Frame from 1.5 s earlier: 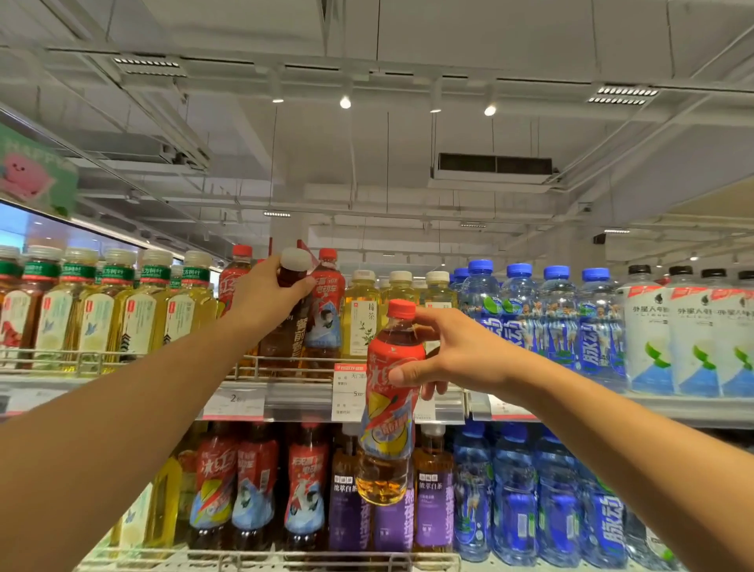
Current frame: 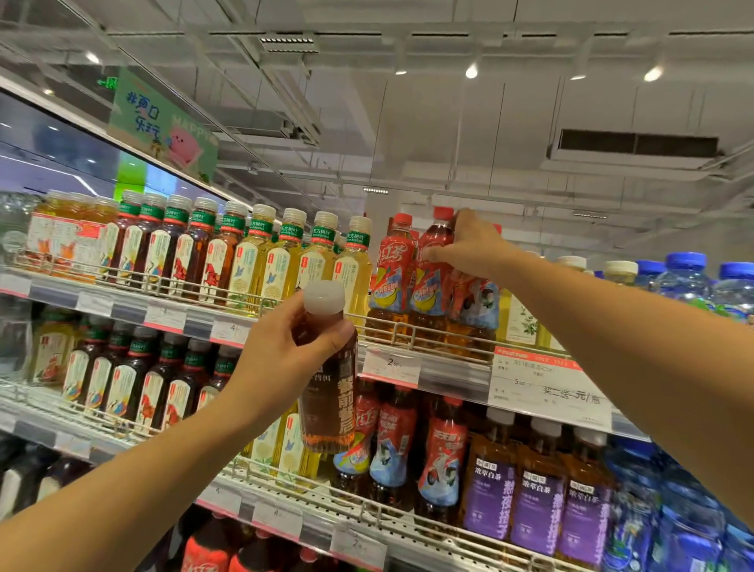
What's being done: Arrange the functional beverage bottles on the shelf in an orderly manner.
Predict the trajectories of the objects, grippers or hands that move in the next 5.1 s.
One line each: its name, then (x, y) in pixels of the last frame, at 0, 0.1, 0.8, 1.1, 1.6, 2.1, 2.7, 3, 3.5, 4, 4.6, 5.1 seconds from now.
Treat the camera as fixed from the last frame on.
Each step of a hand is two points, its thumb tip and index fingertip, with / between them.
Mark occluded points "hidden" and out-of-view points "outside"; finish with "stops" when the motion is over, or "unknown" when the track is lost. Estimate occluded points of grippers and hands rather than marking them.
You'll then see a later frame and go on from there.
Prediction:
brown tea bottle with white cap: (326, 368) (330, 372) (359, 385) (363, 370) (378, 353) (387, 358) (489, 407) (558, 456) outside outside outside outside
left hand: (350, 324)/(346, 303) (352, 327)/(349, 308) (382, 325)/(376, 311) (398, 293)/(393, 293) (415, 282)/(403, 286) (421, 289)/(413, 295) (524, 322)/(518, 317) (601, 371)/(587, 356) outside/(531, 555) outside outside outside
right hand: (419, 251)/(447, 230) (419, 251)/(448, 237) (439, 231)/(457, 218) (494, 255)/(515, 258) (462, 303)/(489, 302) (459, 307)/(483, 308) (494, 374)/(496, 348) (558, 435)/(547, 385) outside outside outside outside

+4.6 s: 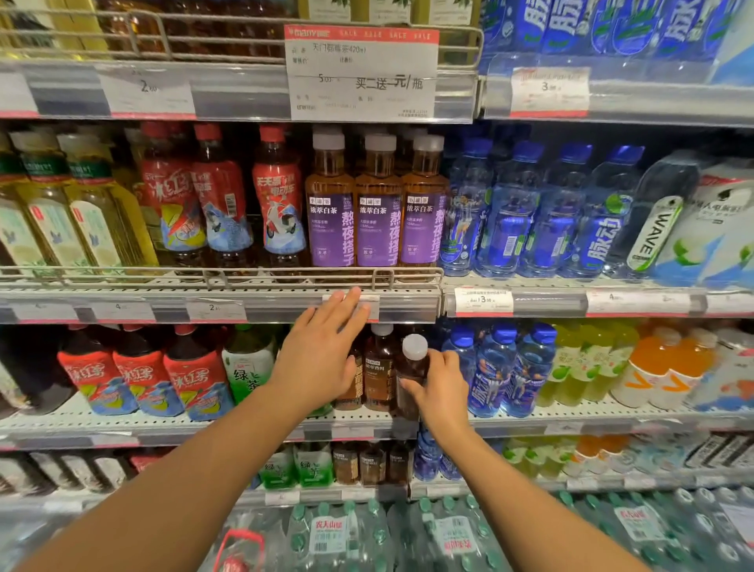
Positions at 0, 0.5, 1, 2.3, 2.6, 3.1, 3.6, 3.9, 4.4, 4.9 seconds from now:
left hand: (352, 359)/(362, 304) (356, 359)/(363, 303) (354, 359)/(363, 304) (345, 357)/(362, 306) (347, 359)/(363, 306) (334, 366)/(353, 346) (357, 344)/(342, 352) (355, 339)/(339, 358) (359, 344)/(338, 364) (356, 345)/(334, 361)
right hand: (403, 379)/(426, 357) (413, 357)/(438, 332) (411, 340)/(428, 339) (366, 332)/(383, 334) (363, 333)/(379, 338) (385, 360)/(399, 330) (419, 378)/(427, 351) (405, 346)/(429, 341) (415, 339)/(428, 346) (414, 350)/(431, 339)

